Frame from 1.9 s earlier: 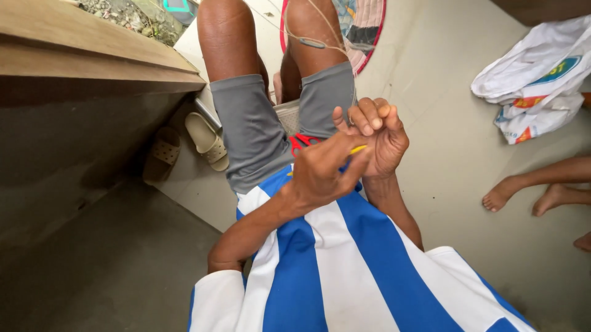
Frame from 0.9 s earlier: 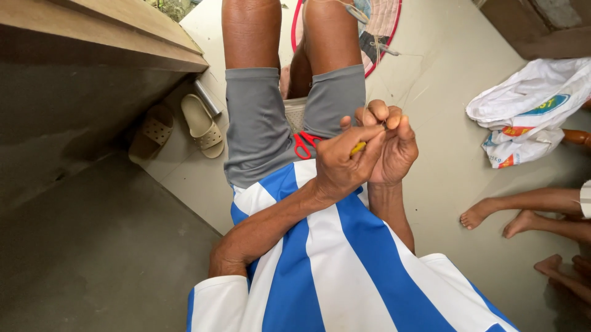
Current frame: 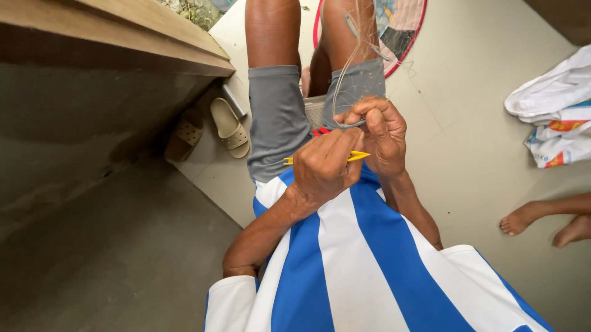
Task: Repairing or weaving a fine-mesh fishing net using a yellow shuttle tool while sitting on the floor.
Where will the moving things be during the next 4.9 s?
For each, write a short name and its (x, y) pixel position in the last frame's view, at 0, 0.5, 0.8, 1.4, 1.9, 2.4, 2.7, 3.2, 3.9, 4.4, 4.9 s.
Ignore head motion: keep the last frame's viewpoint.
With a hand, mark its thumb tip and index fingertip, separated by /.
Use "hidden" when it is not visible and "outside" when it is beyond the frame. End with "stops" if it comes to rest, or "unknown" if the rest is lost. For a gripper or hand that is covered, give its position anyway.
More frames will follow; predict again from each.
yellow netting shuttle: (328, 159) (338, 159) (339, 166) (338, 166) (345, 185) (350, 182) (342, 190) (290, 245) (350, 198) (368, 216) (345, 201)
fine-mesh fishing net with weighted cord: (356, 69) (360, 69) (363, 73) (362, 75) (347, 83) (354, 83) (352, 83) (358, 72) (365, 73) (367, 67) (365, 59)
left hand: (360, 135)/(358, 135) (366, 141)/(365, 143) (370, 148)/(368, 150) (368, 150)/(365, 155) (380, 173)/(375, 177) (381, 172)/(380, 175) (378, 178)/(379, 176) (328, 250)/(343, 237) (375, 205)/(375, 209) (397, 218)/(398, 221) (370, 202)/(384, 197)
right hand: (375, 113)/(361, 112) (385, 120)/(375, 117) (384, 122)/(377, 118) (384, 128)/(376, 121) (383, 138)/(368, 138) (379, 146)/(368, 143) (379, 134)/(371, 138) (379, 117)/(378, 125) (381, 127)/(374, 136) (377, 112)/(370, 124) (391, 112)/(371, 107)

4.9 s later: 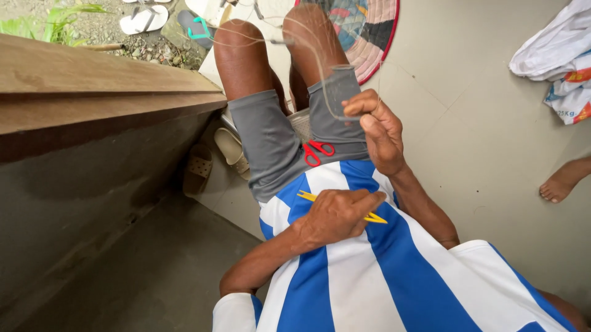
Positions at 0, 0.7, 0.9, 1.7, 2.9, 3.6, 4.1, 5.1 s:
yellow netting shuttle: (342, 207) (326, 165) (286, 139) (303, 128) (195, 152) (318, 134) (327, 127) (377, 219)
fine-mesh fishing net with weighted cord: (328, 69) (321, 79) (316, 85) (370, 94) (283, 99) (307, 72) (328, 82) (293, 74)
left hand: (367, 205)/(380, 198) (345, 168)/(353, 154) (252, 96)/(281, 92) (327, 109)/(326, 91) (211, 122)/(197, 110) (312, 140)/(324, 116) (321, 135)/(327, 111) (368, 223)/(391, 216)
right hand: (365, 116)/(346, 113) (379, 136)/(369, 113) (417, 147)/(403, 120) (510, 115)/(508, 80) (353, 107)/(361, 89) (338, 115)/(344, 110) (335, 127)/(342, 125) (305, 122)/(300, 117)

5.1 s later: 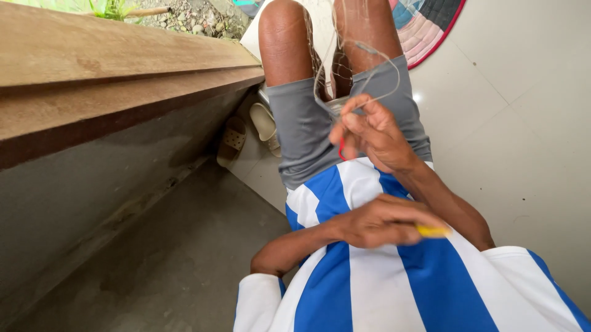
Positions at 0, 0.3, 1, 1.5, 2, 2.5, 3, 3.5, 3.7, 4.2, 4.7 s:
yellow netting shuttle: (420, 230) (316, 172) (333, 142) (342, 145) (341, 210) (338, 68) (354, 73) (348, 160) (359, 171) (360, 165) (369, 195)
fine-mesh fishing net with weighted cord: (344, 65) (353, 75) (352, 75) (354, 78) (373, 68) (392, 54) (389, 56) (359, 72) (348, 77) (337, 62) (335, 55)
left hand: (409, 232)/(436, 229) (306, 161)/(313, 141) (342, 142)/(344, 135) (353, 142)/(343, 130) (346, 244)/(345, 239) (380, 79)/(402, 85) (392, 115)/(399, 121) (378, 184)/(380, 185) (387, 195)/(387, 201) (393, 200)/(404, 203) (418, 226)/(422, 231)
right hand: (351, 117)/(345, 111) (363, 135)/(356, 129) (377, 133)/(368, 132) (369, 134)/(361, 130) (388, 123)/(381, 119) (423, 111)/(417, 110) (418, 110)/(412, 108) (366, 132)/(369, 125) (360, 133)/(363, 127) (351, 120)/(351, 116) (346, 112)/(347, 105)

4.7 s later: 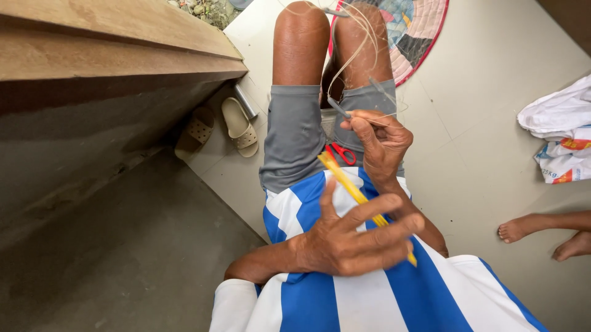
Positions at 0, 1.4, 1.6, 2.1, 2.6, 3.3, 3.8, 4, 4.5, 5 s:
yellow netting shuttle: (367, 207) (321, 194) (327, 196) (313, 189) (333, 195) (294, 207) (315, 156) (314, 116) (377, 121) (349, 125)
fine-mesh fishing net with weighted cord: (358, 69) (333, 77) (333, 78) (338, 78) (334, 84) (358, 76) (364, 69) (368, 72) (371, 81) (353, 83)
left hand: (409, 242)/(414, 247) (334, 166)/(343, 159) (338, 167)/(347, 163) (337, 166)/(343, 158) (361, 178)/(369, 170) (296, 213)/(300, 169) (361, 173)/(348, 116) (365, 106)/(374, 97) (421, 179)/(416, 135) (375, 158)/(386, 154)
right hand: (356, 124)/(358, 118) (335, 124)/(337, 118) (335, 123)/(338, 118) (336, 124)/(337, 118) (334, 143)/(334, 139) (364, 120)/(363, 117) (371, 122)/(372, 116) (369, 129)/(368, 123) (383, 132)/(371, 134) (378, 135)/(359, 130)

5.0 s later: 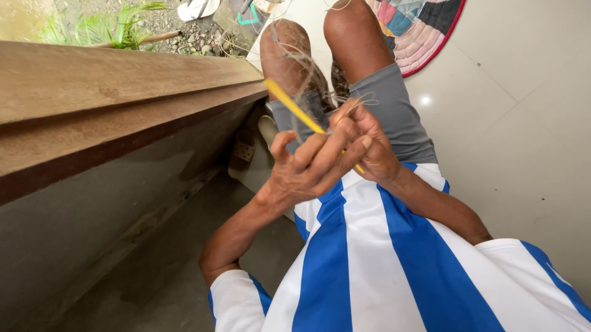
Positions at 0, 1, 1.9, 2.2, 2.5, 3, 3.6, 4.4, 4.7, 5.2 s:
yellow netting shuttle: (314, 126) (260, 184) (300, 145) (290, 143) (313, 137) (305, 147) (310, 183) (335, 214) (348, 240) (339, 247)
fine-mesh fishing net with weighted cord: (319, 83) (342, 69) (358, 69) (356, 77) (355, 68) (356, 70) (353, 75) (335, 69) (339, 69) (349, 56)
left hand: (347, 151)/(358, 144) (249, 266)/(229, 272) (266, 131)/(283, 112) (269, 115)/(296, 128) (299, 115)/(321, 107) (329, 121)/(316, 95) (338, 144)/(333, 138) (351, 188)/(348, 172) (377, 226)/(389, 218) (375, 243)/(383, 243)
right hand: (356, 126)/(340, 124) (371, 120)/(369, 121) (380, 118)/(380, 119) (383, 120)/(385, 122) (386, 118)/(388, 121) (381, 120)/(383, 124) (369, 123)/(372, 127) (353, 116)/(355, 116) (357, 113)/(359, 115) (362, 120)/(365, 110)

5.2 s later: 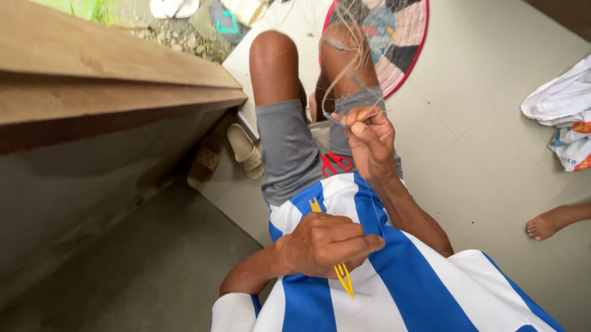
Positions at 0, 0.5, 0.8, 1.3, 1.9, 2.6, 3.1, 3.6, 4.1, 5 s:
yellow netting shuttle: (332, 247) (407, 175) (345, 127) (269, 168) (306, 148) (309, 125) (338, 114) (356, 135) (357, 167) (331, 161)
fine-mesh fishing net with weighted cord: (351, 69) (372, 60) (380, 65) (391, 68) (366, 79) (365, 80) (373, 88) (367, 89) (347, 84) (308, 95)
left hand: (367, 244)/(377, 242) (454, 193)/(487, 139) (385, 121)/(431, 50) (332, 184)/(320, 158) (341, 135)/(353, 136) (365, 123)/(355, 135) (386, 141)/(367, 145) (390, 162)/(402, 167) (361, 201)/(378, 206) (332, 167)/(334, 146)
right hand: (356, 128)/(359, 120) (381, 136)/(383, 122) (383, 121)/(382, 125) (393, 123)/(386, 128) (376, 151)/(367, 148) (372, 153)/(363, 154) (389, 146)/(380, 151) (382, 147)/(369, 148) (382, 129)/(370, 109) (344, 152)/(348, 118)

